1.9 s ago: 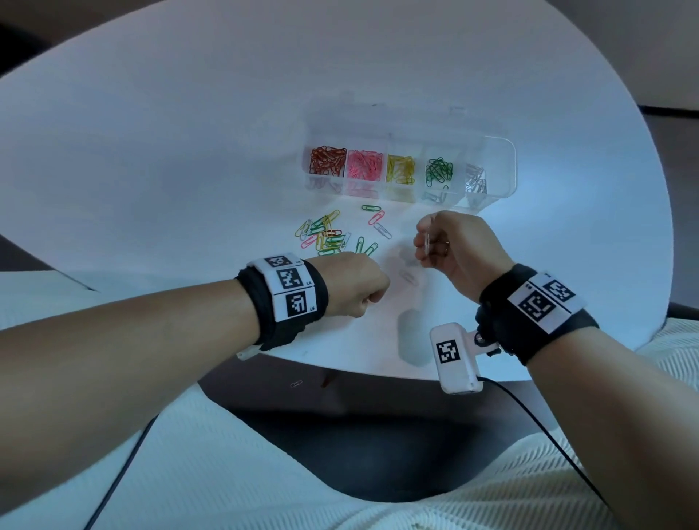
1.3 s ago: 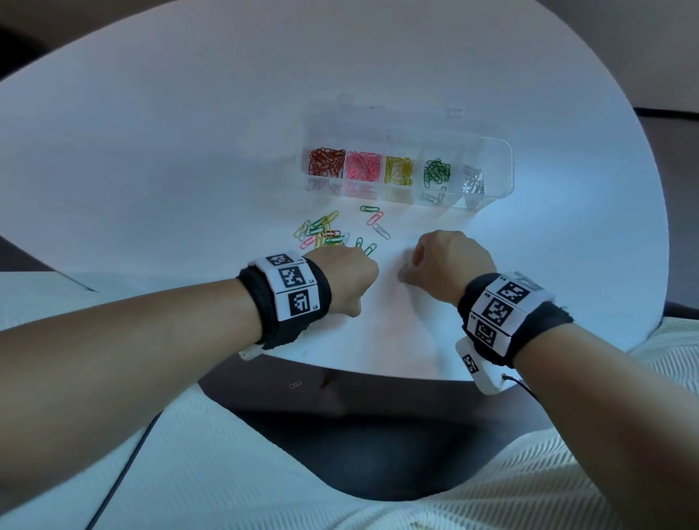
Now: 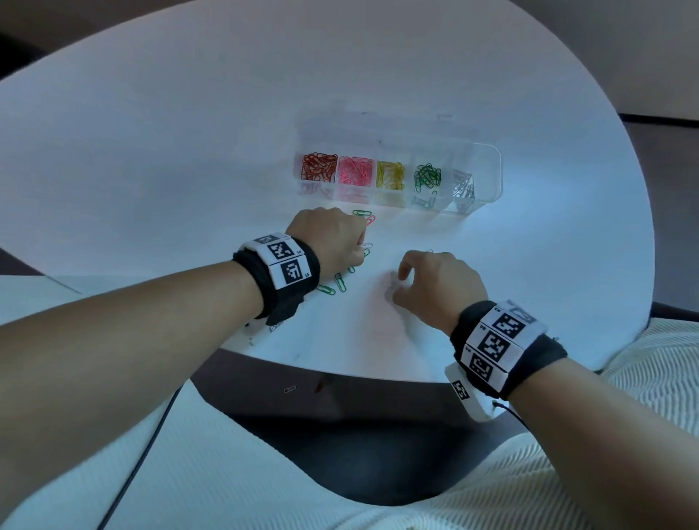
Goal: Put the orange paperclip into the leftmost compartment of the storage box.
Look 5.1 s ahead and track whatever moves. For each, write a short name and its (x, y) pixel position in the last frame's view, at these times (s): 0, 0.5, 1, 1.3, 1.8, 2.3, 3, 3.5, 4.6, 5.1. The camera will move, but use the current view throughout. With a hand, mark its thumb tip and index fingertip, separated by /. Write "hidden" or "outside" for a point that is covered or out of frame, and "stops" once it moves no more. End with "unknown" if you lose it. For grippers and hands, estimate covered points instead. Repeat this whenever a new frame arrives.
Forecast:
bunch of silver paperclips: hidden hidden (505, 204) (512, 190) (482, 189) hidden hidden hidden hidden hidden
left hand: (359, 243)/(355, 241) (366, 244)/(348, 251) (424, 234)/(404, 221) (451, 174)/(471, 172) (495, 138)/(498, 144) (434, 262)/(430, 261) (415, 270)/(424, 258) (406, 265)/(409, 274) (301, 228)/(306, 214) (310, 223)/(300, 220)
right hand: (391, 283)/(402, 276) (391, 284)/(408, 290) (492, 194)/(516, 205) (513, 160)/(504, 167) (551, 111)/(528, 141) (459, 236)/(440, 241) (436, 263)/(437, 255) (440, 251)/(447, 247) (336, 242)/(330, 231) (351, 240)/(355, 248)

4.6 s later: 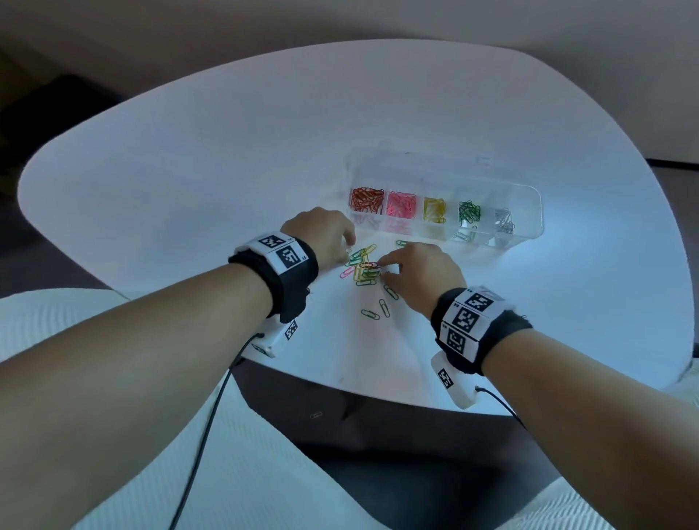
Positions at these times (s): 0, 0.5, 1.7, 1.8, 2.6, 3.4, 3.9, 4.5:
left hand: (350, 255)/(354, 243) (360, 251)/(351, 248) (522, 172)/(524, 180) (535, 167)/(530, 180) (367, 262)/(373, 260) (360, 287)/(373, 288) (369, 301)/(379, 307) (371, 277)/(370, 286)
right hand: (382, 270)/(375, 259) (398, 269)/(402, 276) (563, 169)/(538, 172) (579, 167)/(561, 160) (426, 288)/(417, 276) (423, 302)/(432, 305) (432, 272)/(423, 275) (407, 291)/(423, 293)

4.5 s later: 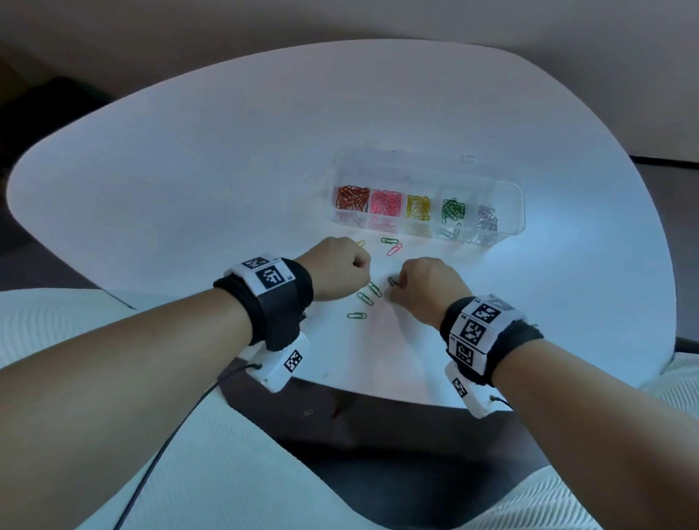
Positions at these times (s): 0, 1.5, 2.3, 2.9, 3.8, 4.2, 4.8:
left hand: (354, 273)/(352, 283) (353, 265)/(361, 239) (365, 303)/(374, 296) (360, 245)/(363, 256) (360, 267)/(358, 261) (356, 269)/(359, 269) (361, 226)/(348, 220)
right hand: (391, 287)/(407, 289) (425, 296)/(431, 284) (387, 284)/(402, 296) (401, 233)/(395, 246) (412, 261)/(428, 263) (388, 260)/(375, 268) (376, 272)/(381, 269)

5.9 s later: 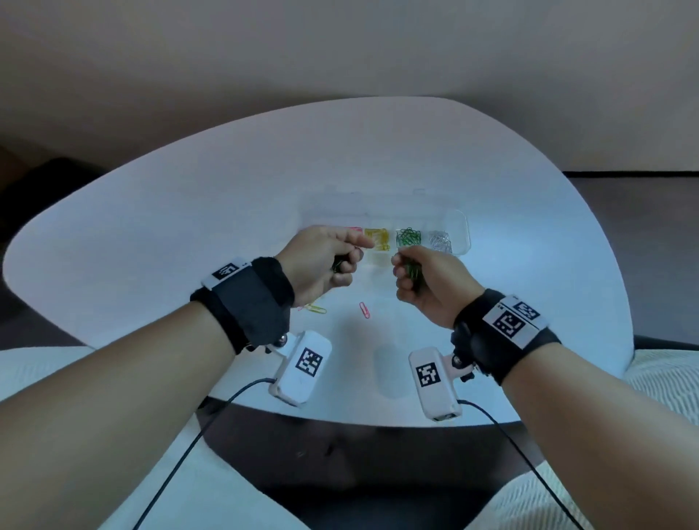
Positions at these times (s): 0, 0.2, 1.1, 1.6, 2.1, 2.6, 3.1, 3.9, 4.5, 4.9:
pink paperclip: (365, 310) (365, 310) (365, 310) (367, 301) hidden hidden hidden (348, 238) hidden hidden
bunch of green paperclips: (414, 273) (431, 245) (413, 241) hidden hidden hidden hidden hidden hidden hidden
bunch of green paperclips: (340, 262) (361, 245) hidden hidden hidden hidden hidden hidden hidden hidden
left hand: (346, 254)/(368, 250) (374, 225)/(385, 231) (386, 205)/(391, 211) (294, 299)/(295, 291) (298, 303)/(307, 293) (295, 297)/(297, 277) (308, 266)/(311, 270) (337, 253)/(340, 230) (307, 228)/(319, 229) (348, 225)/(353, 221)
right hand: (400, 252)/(401, 262) (426, 213)/(421, 227) (424, 238)/(421, 243) (364, 302)/(362, 302) (385, 316)/(385, 306) (412, 300)/(399, 303) (389, 292)/(375, 291) (354, 241)/(351, 245) (380, 226)/(375, 232) (413, 214)/(405, 217)

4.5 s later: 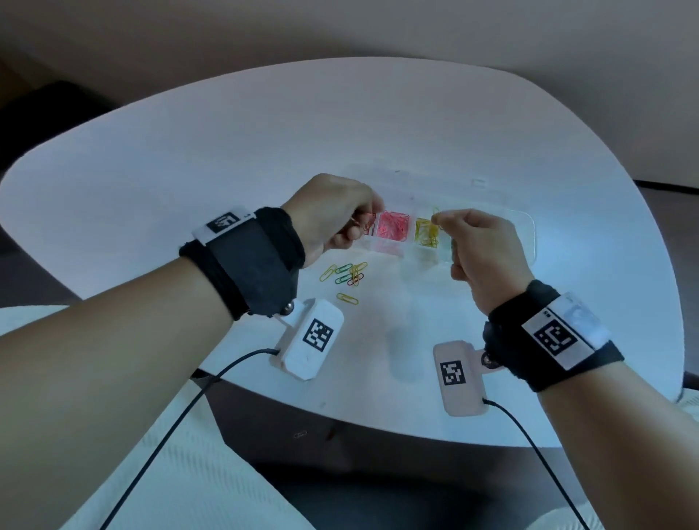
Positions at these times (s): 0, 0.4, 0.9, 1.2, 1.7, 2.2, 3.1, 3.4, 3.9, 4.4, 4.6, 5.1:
orange paperclip: (356, 279) (356, 279) (356, 279) (356, 279) (356, 279) (356, 279) (356, 279) (356, 279) (355, 279) (355, 278) (354, 278) (358, 251)
left hand: (361, 210)/(377, 214) (403, 212)/(410, 208) (336, 228)/(345, 231) (328, 267)/(332, 260) (323, 269)/(330, 260) (314, 264)/(319, 276) (361, 287)/(344, 296) (428, 207)/(412, 234) (451, 198)/(444, 203) (328, 267)/(334, 262) (347, 278)/(348, 252) (339, 277)/(346, 272)
right hand: (442, 218)/(436, 226) (481, 209)/(468, 211) (427, 168)/(412, 186) (384, 252)/(358, 256) (365, 266)/(355, 262) (407, 283)/(403, 272) (447, 251)/(451, 238) (458, 200)/(469, 183) (517, 223)/(517, 199) (364, 274)/(357, 264) (357, 277)/(352, 278) (388, 315)/(401, 310)

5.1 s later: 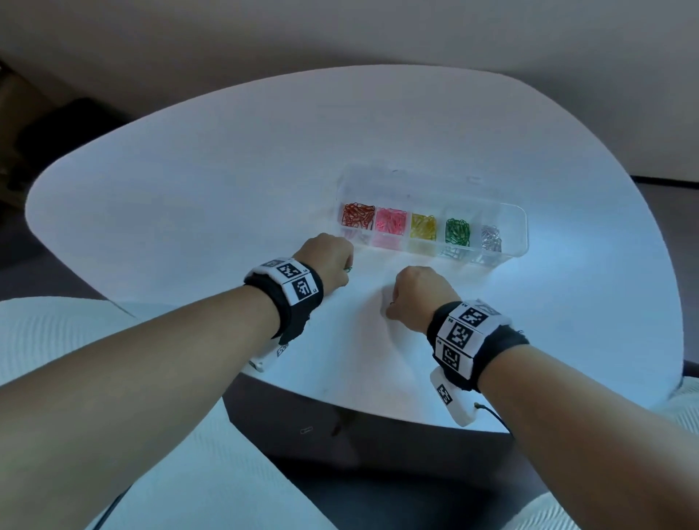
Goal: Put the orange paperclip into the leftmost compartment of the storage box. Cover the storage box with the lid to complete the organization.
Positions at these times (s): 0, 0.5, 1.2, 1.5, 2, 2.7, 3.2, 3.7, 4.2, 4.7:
clear plastic box lid: (431, 186) (431, 186) (431, 186) (431, 186) (431, 186) (428, 192) (430, 162) (426, 207) stops
orange paperclip: (357, 246) (361, 215) (369, 207) (369, 207) hidden hidden hidden hidden hidden hidden
left hand: (340, 270)/(347, 267) (336, 272)/(338, 270) (323, 255)/(332, 253) (394, 271)/(405, 271) (461, 222)/(465, 221) (370, 160)/(353, 151) (346, 182)/(350, 163) (369, 201)/(366, 196) (383, 242)/(370, 228) (379, 237)/(374, 233)
right hand: (387, 306)/(400, 302) (371, 221)/(362, 212) (352, 287)/(344, 289) (399, 315)/(390, 304) (489, 223)/(478, 214) (523, 206)/(530, 229) (543, 186)/(517, 193) (512, 212)/(529, 196) (500, 225)/(522, 183) (502, 263)/(481, 221)

